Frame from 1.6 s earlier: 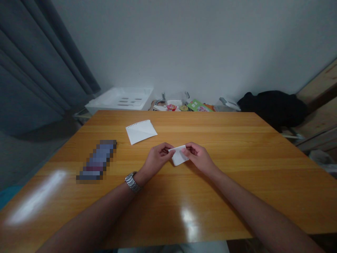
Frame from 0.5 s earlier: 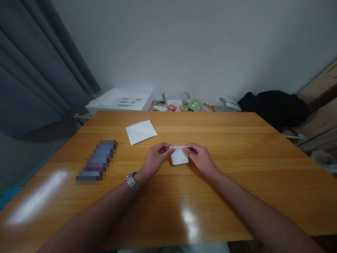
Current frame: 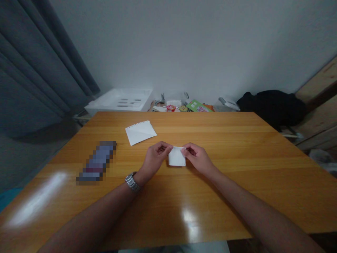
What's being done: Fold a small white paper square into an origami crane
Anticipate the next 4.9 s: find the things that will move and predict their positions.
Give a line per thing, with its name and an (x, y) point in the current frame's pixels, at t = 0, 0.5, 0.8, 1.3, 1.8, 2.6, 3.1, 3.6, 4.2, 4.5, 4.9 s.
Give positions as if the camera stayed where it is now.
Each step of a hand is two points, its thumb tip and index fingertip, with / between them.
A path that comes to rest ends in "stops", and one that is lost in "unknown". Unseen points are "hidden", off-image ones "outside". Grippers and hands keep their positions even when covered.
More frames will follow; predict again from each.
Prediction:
small folded white paper: (177, 157) (176, 161) (176, 162) (176, 164) (176, 165) (178, 161) (180, 158) (180, 157) (177, 164) stops
left hand: (173, 147)/(172, 150) (175, 150)/(173, 152) (176, 152)/(175, 153) (176, 154)/(176, 155) (176, 153)/(175, 157) (175, 153)/(171, 159) (175, 153)/(172, 159) (174, 155)/(168, 162) (175, 152)/(174, 157) stops
right hand: (182, 150)/(181, 152) (180, 153)/(178, 156) (180, 154)/(178, 157) (180, 156)/(178, 159) (180, 157)/(177, 160) (183, 153)/(181, 157) (184, 151)/(182, 155) (184, 150)/(182, 154) (179, 154)/(179, 160) (178, 156)/(178, 161) (178, 157)/(177, 162)

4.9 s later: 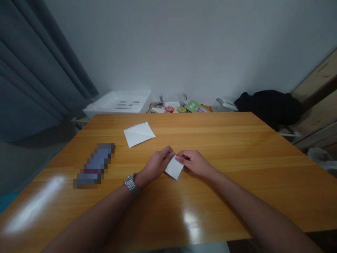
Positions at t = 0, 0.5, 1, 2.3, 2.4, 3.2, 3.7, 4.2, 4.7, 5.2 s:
small folded white paper: (174, 167) (174, 165) (178, 159) (176, 158) (176, 158) (176, 159) (174, 156) (175, 159) (174, 151) (174, 152)
left hand: (175, 154)/(173, 158) (172, 153)/(171, 157) (178, 164)/(179, 153) (176, 166)/(178, 154) (176, 165)/(178, 155) (173, 157)/(175, 157) (171, 153)/(172, 146) (174, 159)/(176, 154) (167, 157)/(175, 153) (174, 161)/(174, 153)
right hand: (177, 158)/(176, 163) (178, 157)/(178, 163) (181, 153)/(180, 153) (182, 162)/(178, 155) (182, 162)/(177, 156) (181, 161)/(177, 155) (180, 154)/(180, 153) (179, 154)/(181, 153) (182, 157)/(179, 155) (182, 162)/(176, 157)

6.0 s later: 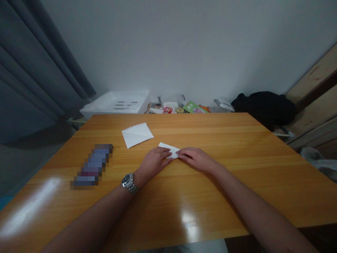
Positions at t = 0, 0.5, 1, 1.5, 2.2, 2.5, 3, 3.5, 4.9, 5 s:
left hand: (172, 159)/(173, 154) (176, 166)/(179, 161) (176, 167)/(181, 163) (176, 169)/(180, 164) (175, 172)/(180, 165) (176, 174)/(181, 164) (175, 171)/(179, 159) stops
right hand: (181, 157)/(177, 156) (183, 152)/(183, 153) (182, 152)/(184, 152) (182, 152)/(184, 152) (181, 151)/(184, 151) (181, 152)/(183, 152) (181, 160)/(177, 157) (189, 151)/(185, 148) (191, 151)/(188, 152) (191, 151)/(188, 151)

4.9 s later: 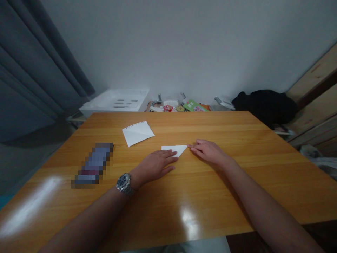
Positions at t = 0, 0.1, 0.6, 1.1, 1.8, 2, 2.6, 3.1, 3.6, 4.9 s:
small folded white paper: (175, 150) (175, 150) (174, 148) (173, 148) (173, 147) (172, 147) (175, 148) (177, 151) (179, 157) (175, 152)
left hand: (174, 168)/(179, 160) (174, 168)/(178, 160) (176, 168)/(180, 155) (175, 165)/(177, 156) (175, 163)/(178, 155) (176, 161)/(177, 155) (173, 154)/(174, 154) (170, 149)/(166, 148) (176, 163)/(176, 156) (176, 162)/(175, 158)
right hand: (192, 149)/(189, 150) (192, 150)/(189, 149) (191, 152)/(193, 156) (187, 157)/(184, 155) (185, 157)/(185, 158) (185, 156)/(186, 157) (182, 157)/(180, 150) (182, 152)/(181, 151) (181, 154)/(180, 152) (185, 154)/(184, 155)

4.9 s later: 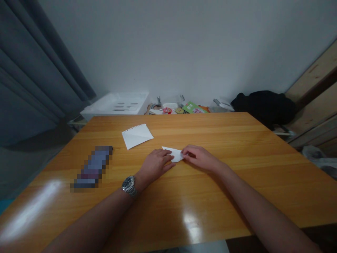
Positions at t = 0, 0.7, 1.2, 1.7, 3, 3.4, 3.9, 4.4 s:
left hand: (175, 164)/(174, 160) (176, 167)/(176, 163) (177, 171)/(180, 164) (178, 174)/(182, 165) stops
right hand: (184, 156)/(183, 157) (185, 154)/(185, 154) (183, 153)/(183, 154) (182, 152)/(184, 153) (182, 152)/(183, 153) (182, 152)/(183, 153) (182, 152)/(184, 153) (186, 167)/(181, 161)

